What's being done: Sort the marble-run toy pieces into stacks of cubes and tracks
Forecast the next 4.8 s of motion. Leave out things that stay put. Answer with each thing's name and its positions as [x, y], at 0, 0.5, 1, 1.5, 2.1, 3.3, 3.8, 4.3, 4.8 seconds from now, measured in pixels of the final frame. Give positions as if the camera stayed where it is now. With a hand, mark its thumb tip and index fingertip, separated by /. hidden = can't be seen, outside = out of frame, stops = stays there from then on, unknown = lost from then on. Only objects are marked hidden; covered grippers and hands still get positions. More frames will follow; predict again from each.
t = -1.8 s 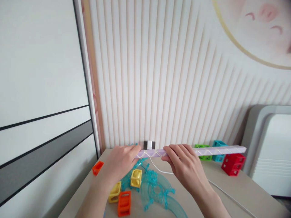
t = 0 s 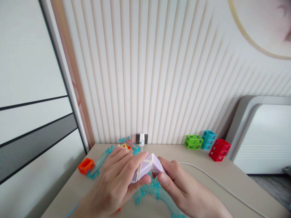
purple and white snake puzzle: [155, 163] [152, 166] [146, 162] [141, 178] [145, 152] [137, 146] [140, 140] [138, 139] [139, 141]
left hand: [147, 174]/[148, 156] [149, 178]/[151, 153] [130, 154]/[133, 152] [135, 194]/[138, 177] [139, 160]/[141, 154] [123, 152]/[128, 149] [124, 146]/[133, 138] [132, 145]/[137, 135] [135, 152]/[133, 130]
right hand: [156, 174]/[155, 180] [144, 173]/[149, 173] [150, 171]/[154, 178] [144, 171]/[153, 195] [150, 154]/[146, 154] [150, 163]/[147, 178] [146, 163]/[144, 168] [147, 157]/[147, 150] [144, 163]/[143, 170]

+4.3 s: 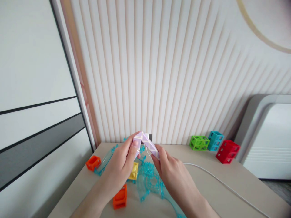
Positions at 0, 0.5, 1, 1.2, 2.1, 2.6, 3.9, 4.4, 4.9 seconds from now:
purple and white snake puzzle: [144, 138] [144, 140] [145, 148] [141, 158] [139, 160] [140, 156] [150, 122] [150, 127] [140, 138]
left hand: [138, 143]/[142, 134] [141, 150]/[139, 129] [140, 154]/[144, 137] [139, 149]/[144, 139] [126, 160]/[147, 140] [135, 166]/[145, 138] [137, 144]/[138, 131] [145, 153]/[141, 162] [130, 137]/[126, 151]
right hand: [152, 156]/[152, 149] [150, 161]/[149, 168] [145, 167]/[134, 177] [134, 191]/[134, 178] outside [148, 214]/outside [175, 137]/[170, 146] [169, 144]/[160, 150] [147, 161]/[150, 160]

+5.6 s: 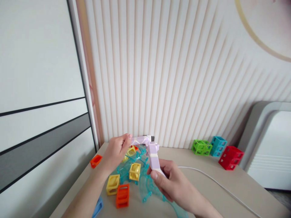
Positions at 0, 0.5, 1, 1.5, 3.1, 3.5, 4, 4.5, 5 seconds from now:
purple and white snake puzzle: [149, 144] [153, 170] [137, 150] [152, 138] [156, 147] [147, 165] [132, 152] [134, 146] [133, 149]
left hand: [131, 136]/[127, 148] [130, 145]/[134, 158] [115, 125]/[118, 137] unknown
right hand: [151, 173]/[151, 182] [172, 142]/[176, 163] [156, 152]/[153, 152] [162, 175]/[159, 209] [178, 139]/[179, 136] [164, 151]/[168, 158] [145, 173]/[156, 185] [152, 149]/[151, 159] [156, 154]/[155, 150]

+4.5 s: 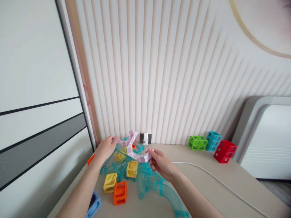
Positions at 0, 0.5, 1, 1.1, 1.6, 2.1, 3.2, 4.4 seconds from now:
green cube: [194, 144] [194, 144] [194, 144] [195, 144] [195, 154] [143, 200] [134, 206] outside
green cube: [193, 139] [193, 139] [193, 139] [196, 139] [197, 147] [143, 177] [140, 184] [141, 192]
green cube: [201, 140] [201, 140] [201, 140] [203, 139] [204, 146] [157, 179] [152, 192] [155, 200]
green cube: [202, 145] [202, 145] [202, 145] [203, 144] [203, 152] [159, 204] outside outside
left hand: [117, 137]/[115, 144] [117, 141]/[116, 145] [122, 138]/[119, 140] [126, 140]/[125, 143] [134, 178]/[139, 177] [145, 199]/[141, 172] [134, 203]/[139, 172] outside/[144, 175]
right hand: [148, 147]/[147, 156] [152, 151]/[152, 148] [193, 144]/[198, 140] [193, 144]/[198, 141] [195, 146]/[198, 147] [160, 194]/[165, 197] outside/[150, 197] outside/[153, 212]

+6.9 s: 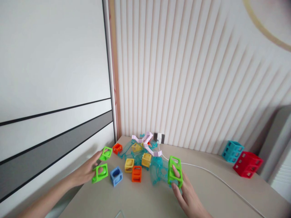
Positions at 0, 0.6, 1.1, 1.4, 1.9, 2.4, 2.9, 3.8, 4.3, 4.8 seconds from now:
green cube: [100, 173] [103, 184] [107, 178] [108, 178] [109, 177] [107, 181] [110, 175] [111, 172] stops
green cube: [106, 154] [110, 163] [114, 160] [114, 160] [116, 161] [118, 158] stops
green cube: [175, 165] [176, 166] [175, 167] [173, 168] [169, 170] [168, 171] [167, 171] [163, 181] [157, 189] [160, 173]
green cube: [175, 178] [174, 178] [172, 178] [170, 180] [166, 183] [166, 184] [165, 185] [162, 199] [156, 211] [158, 190]
left hand: [103, 167]/[106, 150] [106, 182]/[114, 162] [107, 176]/[116, 158] [107, 173]/[117, 158] [110, 173]/[120, 158] [106, 178]/[120, 155] [108, 171]/[120, 155] [135, 182]/[139, 162] outside/[158, 186] [150, 203]/[154, 173]
right hand: [173, 185]/[172, 166] [172, 184]/[169, 166] [172, 184]/[166, 169] [172, 185]/[164, 171] [170, 190]/[161, 176] [168, 191]/[160, 177] [167, 190]/[159, 177] [162, 205]/[153, 193] outside/[147, 210] [164, 211]/[157, 191]

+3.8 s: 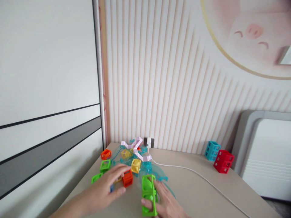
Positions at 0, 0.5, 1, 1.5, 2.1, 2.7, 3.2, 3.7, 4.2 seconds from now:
green cube: [149, 184] [143, 194] [146, 177] [144, 187] [139, 194] [136, 194] [134, 191] [129, 193] [129, 193]
green cube: [149, 204] [143, 217] [145, 196] [154, 202] [174, 171] [170, 171] [170, 171] [170, 171] hidden
red two-cube block: [221, 160] [221, 160] [221, 160] [221, 160] [221, 160] [219, 157] [212, 155] [135, 193] [128, 187]
red two-cube block: [226, 163] [226, 163] [226, 163] [226, 163] [226, 163] [229, 158] [222, 152] [151, 208] [167, 173]
left hand: [122, 190]/[128, 168] outside/[146, 191] [138, 211]/[142, 178] [139, 201]/[136, 203] [131, 211]/[133, 205] [131, 204]/[137, 196] [133, 199]/[140, 186] [133, 194]/[135, 179] [129, 189]/[130, 172]
right hand: [150, 211]/[141, 199] outside [150, 215]/[145, 196] [158, 199]/[152, 198] [178, 171]/[173, 168] [212, 155]/[222, 148] [210, 151]/[223, 152] [146, 210]/[151, 192] [165, 175]/[165, 170]

